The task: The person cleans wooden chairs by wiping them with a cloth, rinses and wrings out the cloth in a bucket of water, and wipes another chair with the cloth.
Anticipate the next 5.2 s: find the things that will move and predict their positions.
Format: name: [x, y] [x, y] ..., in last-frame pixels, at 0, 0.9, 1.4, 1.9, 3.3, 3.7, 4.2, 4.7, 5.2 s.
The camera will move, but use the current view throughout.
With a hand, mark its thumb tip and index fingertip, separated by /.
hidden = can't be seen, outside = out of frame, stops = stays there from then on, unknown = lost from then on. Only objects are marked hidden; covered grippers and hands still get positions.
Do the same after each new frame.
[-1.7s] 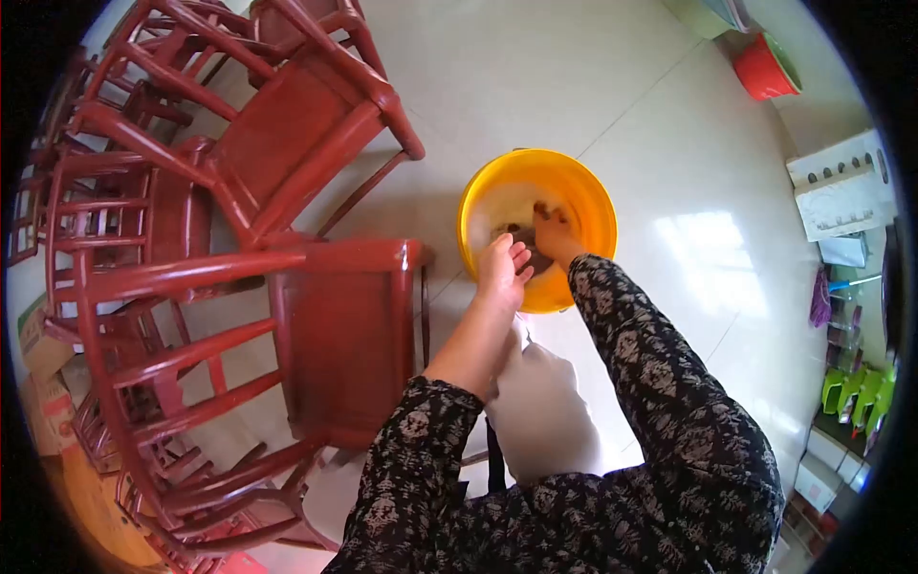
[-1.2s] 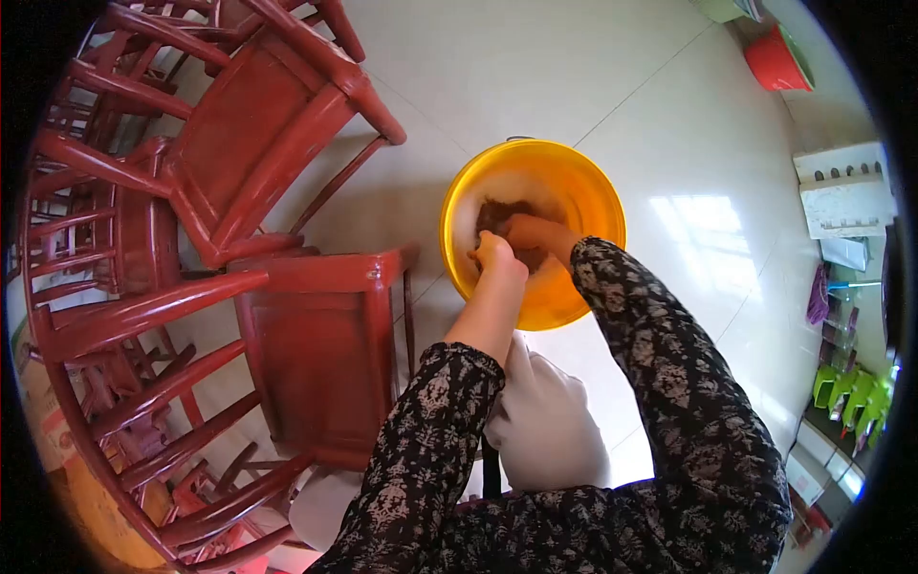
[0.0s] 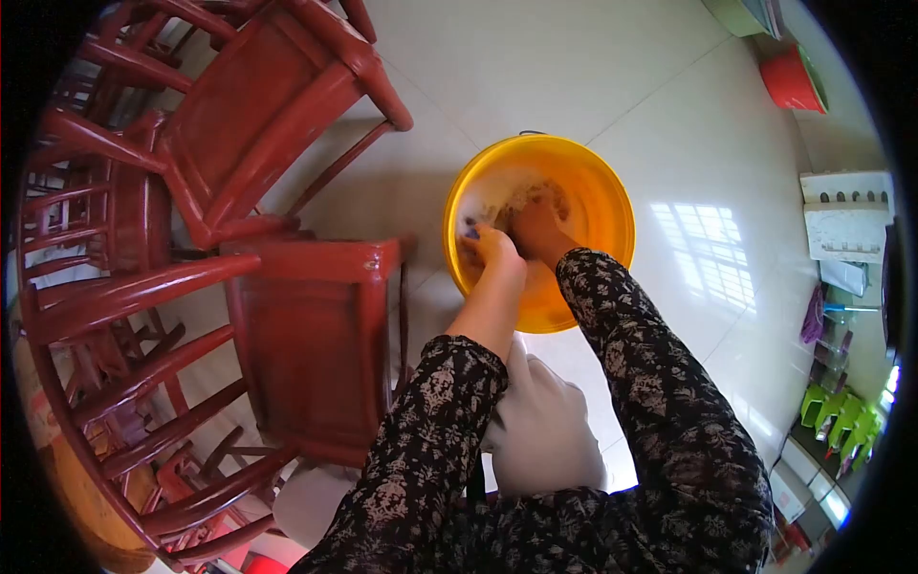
blue cloth: [491, 220] [526, 246] [483, 226] [509, 223] [522, 238] [545, 244] [560, 244] [549, 229] [542, 214]
left hand: [469, 222]/[461, 236] [506, 203]/[525, 201] [473, 219]/[461, 230] [478, 206]/[508, 204] [492, 211]/[518, 211] [515, 198]/[543, 208] [571, 232]/[583, 227] [577, 240]/[571, 238] [563, 237]/[547, 233]
right hand: [512, 223]/[521, 217] [504, 217]/[506, 210] [516, 205]/[524, 196] [515, 237]/[511, 224] [502, 220]/[511, 211] [532, 223]/[538, 225] [564, 195]/[515, 192] [525, 204]/[510, 203] [529, 188]/[531, 198]

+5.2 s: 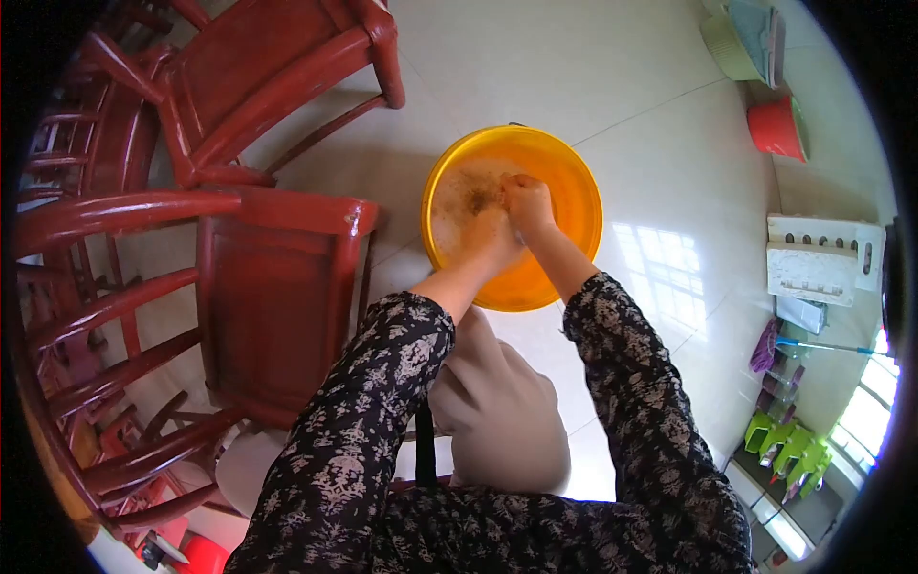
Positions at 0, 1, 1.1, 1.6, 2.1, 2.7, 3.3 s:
blue cloth: [508, 205] [509, 240] [509, 244] [507, 227] [481, 193] [485, 183] [541, 191]
left hand: [525, 228]/[510, 224] [518, 255]/[518, 241] [518, 248]/[518, 227] [493, 226]/[498, 201] [495, 213]/[459, 187] [444, 155]/[448, 147] [469, 178]/[474, 150]
right hand: [500, 180]/[499, 189] [508, 239]/[504, 222] [510, 239]/[506, 223] [495, 247]/[490, 231] [502, 192]/[496, 194] [525, 211]/[520, 195] [609, 169]/[562, 156]

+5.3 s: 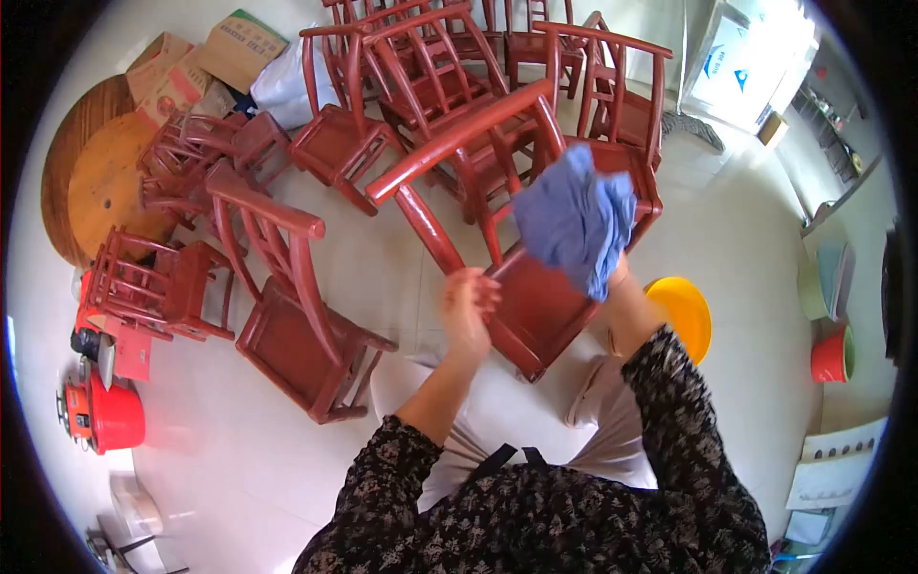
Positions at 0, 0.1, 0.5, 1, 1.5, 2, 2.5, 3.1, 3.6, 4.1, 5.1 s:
blue cloth: [577, 218] [588, 155] [484, 125] [436, 151] [524, 99] [545, 119] [572, 225] [498, 145] [538, 210] [490, 174] [502, 277]
red wooden chair: [524, 273] [524, 273] [517, 248] [506, 251] [525, 241] [522, 244] [523, 250] [511, 252] [510, 254] [507, 258] [513, 246]
left hand: [473, 275]/[479, 264] [441, 254]/[430, 253] [465, 243]/[453, 241] [460, 249]/[447, 243] [456, 251]/[443, 243] [454, 249]/[443, 244] [452, 247]/[443, 242] [452, 247]/[441, 240] [453, 245]/[443, 240] [455, 245]/[444, 241] [401, 233]/[439, 235]
right hand: [591, 198]/[563, 184] [581, 143]/[561, 127] [468, 130]/[467, 122] [434, 155]/[433, 144] [527, 86]/[534, 89] [539, 136]/[558, 119] [577, 239]/[585, 222] [485, 166]/[493, 162] [518, 221]/[517, 213] [488, 191]/[481, 173] [506, 272]/[500, 263]

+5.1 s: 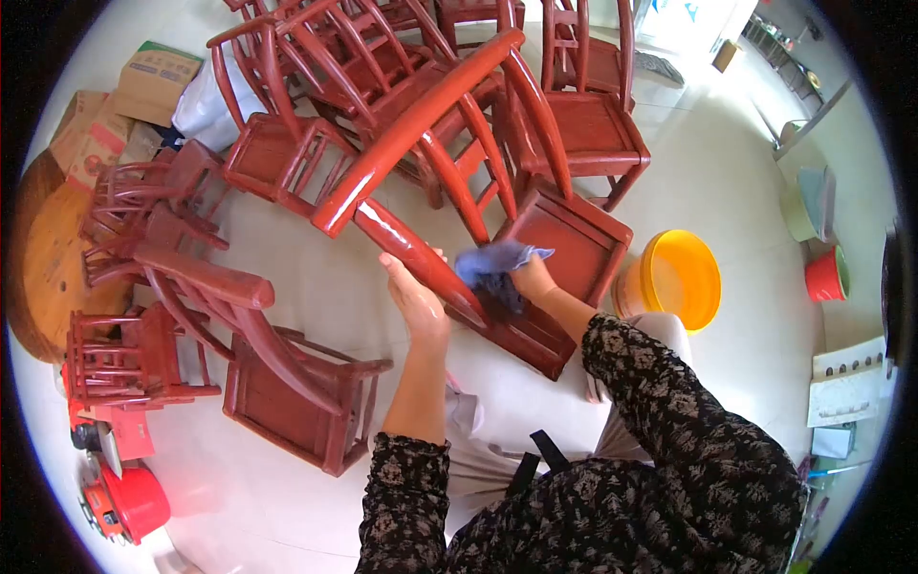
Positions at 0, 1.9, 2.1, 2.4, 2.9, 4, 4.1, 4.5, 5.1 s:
blue cloth: [495, 268] [517, 226] [510, 256] [446, 234] [428, 258] [464, 263] [468, 265] [455, 293] [484, 315]
red wooden chair: [511, 238] [514, 255] [509, 253] [507, 247] [508, 255] [524, 242] [520, 243] [503, 254] [483, 267]
left hand: [374, 258]/[418, 245] [373, 265]/[410, 248] [377, 262]/[411, 245] [392, 263]/[405, 247] [343, 271]/[399, 235] [409, 221]/[407, 227] [408, 222]/[406, 229] [411, 225]/[410, 230] [420, 228]/[423, 236]
right hand: [498, 261]/[490, 253] [512, 249]/[516, 222] [493, 270]/[489, 254] [471, 254]/[451, 241] [429, 306]/[419, 288] [465, 292]/[453, 283] [471, 295]/[461, 288] [452, 304]/[453, 309] [483, 315]/[472, 316]

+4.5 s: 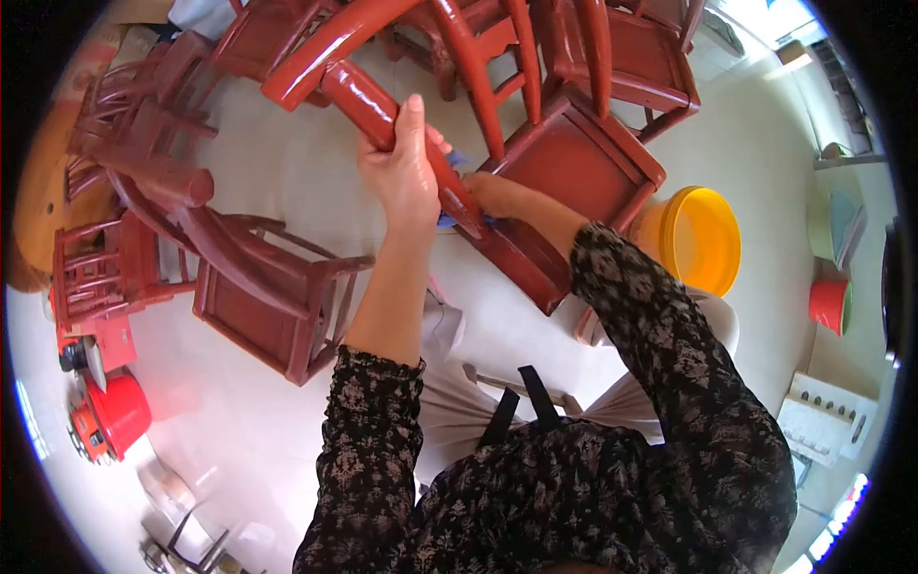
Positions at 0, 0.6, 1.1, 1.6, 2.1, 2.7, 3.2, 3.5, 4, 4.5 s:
blue cloth: [456, 194] [486, 224] [518, 218] [507, 207] [515, 176] [522, 199] [512, 191] [512, 184] [526, 174] [495, 196]
red wooden chair: [526, 155] [498, 167] [533, 167] [534, 168] [536, 162] [552, 159] [556, 161] [556, 154] [562, 151] [572, 152]
right hand: [450, 205]/[451, 211] [485, 223]/[471, 222] [534, 251]/[508, 224] [521, 250]/[502, 225] [535, 202]/[516, 186] [519, 230]/[507, 211] [494, 215]/[490, 209] [509, 220]/[497, 207] [509, 208]/[504, 202] [478, 225]/[475, 223]

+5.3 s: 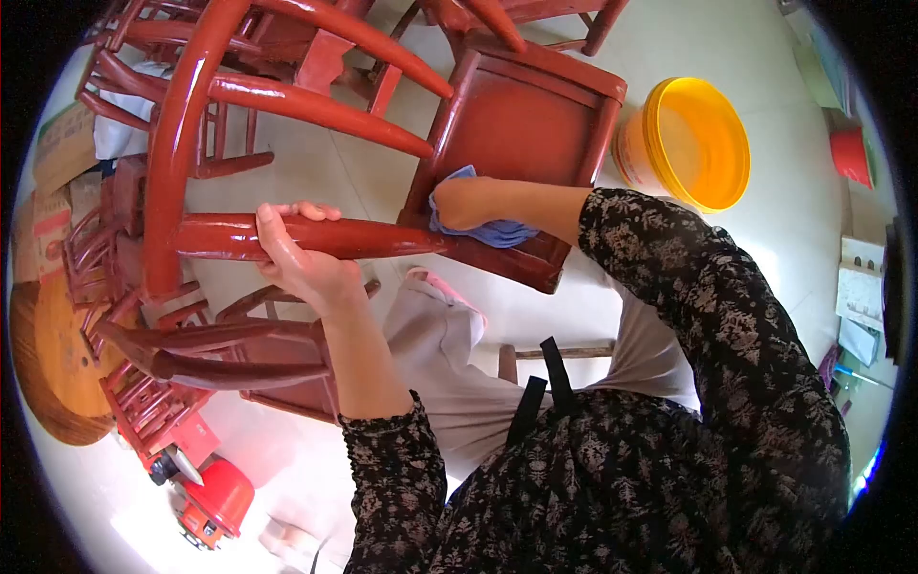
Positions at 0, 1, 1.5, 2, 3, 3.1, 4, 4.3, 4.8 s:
blue cloth: [473, 218] [541, 237] [486, 205] [534, 209] [452, 170] [452, 164] [449, 129] [490, 122] [447, 39]
red wooden chair: [452, 136] [447, 153] [451, 156] [445, 164] [448, 140] [442, 140] [409, 147] [399, 145] [386, 140]
right hand: [456, 222]/[456, 217] [549, 252]/[550, 251] [468, 208]/[463, 205] [548, 241]/[548, 230] [442, 211]/[437, 204] [452, 200]/[442, 194] [445, 143]/[438, 130] [484, 97]/[488, 93] [456, 59]/[452, 49]

